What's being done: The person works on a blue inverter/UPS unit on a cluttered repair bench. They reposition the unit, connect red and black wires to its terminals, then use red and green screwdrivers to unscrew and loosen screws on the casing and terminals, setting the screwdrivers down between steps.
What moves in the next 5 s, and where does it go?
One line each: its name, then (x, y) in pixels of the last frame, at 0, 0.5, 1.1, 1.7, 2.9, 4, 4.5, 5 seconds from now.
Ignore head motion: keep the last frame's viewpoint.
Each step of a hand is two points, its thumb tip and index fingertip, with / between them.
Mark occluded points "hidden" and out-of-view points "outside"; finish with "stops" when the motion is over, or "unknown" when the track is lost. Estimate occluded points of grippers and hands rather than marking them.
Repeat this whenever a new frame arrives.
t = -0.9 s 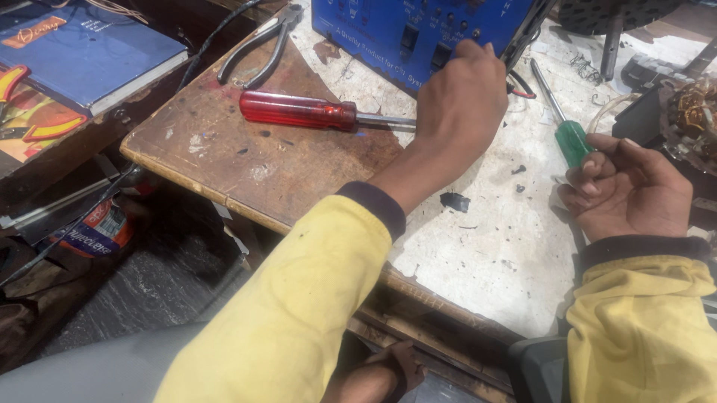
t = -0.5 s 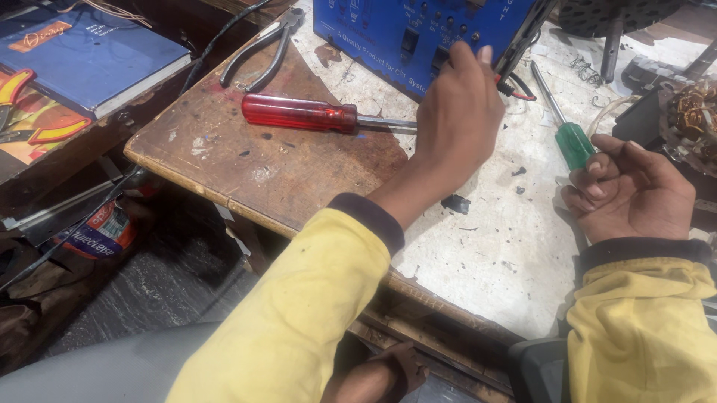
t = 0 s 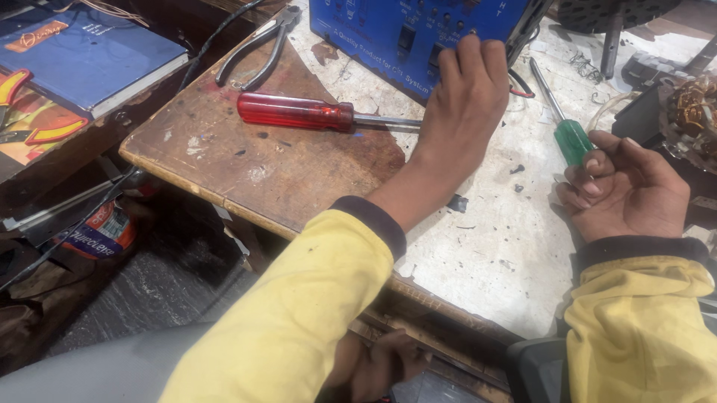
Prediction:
red-handled screwdriver: (326, 115) (326, 115) (326, 115) (326, 115) (326, 115) (333, 115) (336, 141) (336, 141)
left hand: (468, 86)/(481, 54) (473, 69)/(475, 55) (477, 46)/(484, 88) (482, 58)/(480, 88) (474, 54)/(466, 76) (293, 128)/(281, 77) (304, 173)/(286, 154) (308, 172)/(287, 158)
right hand: (634, 145)/(602, 149) (629, 141)/(600, 143) (608, 137)/(589, 131) (609, 138)/(585, 130) (615, 137)/(588, 128) (601, 129)/(558, 113) (629, 129)/(585, 115) (626, 130)/(582, 117)

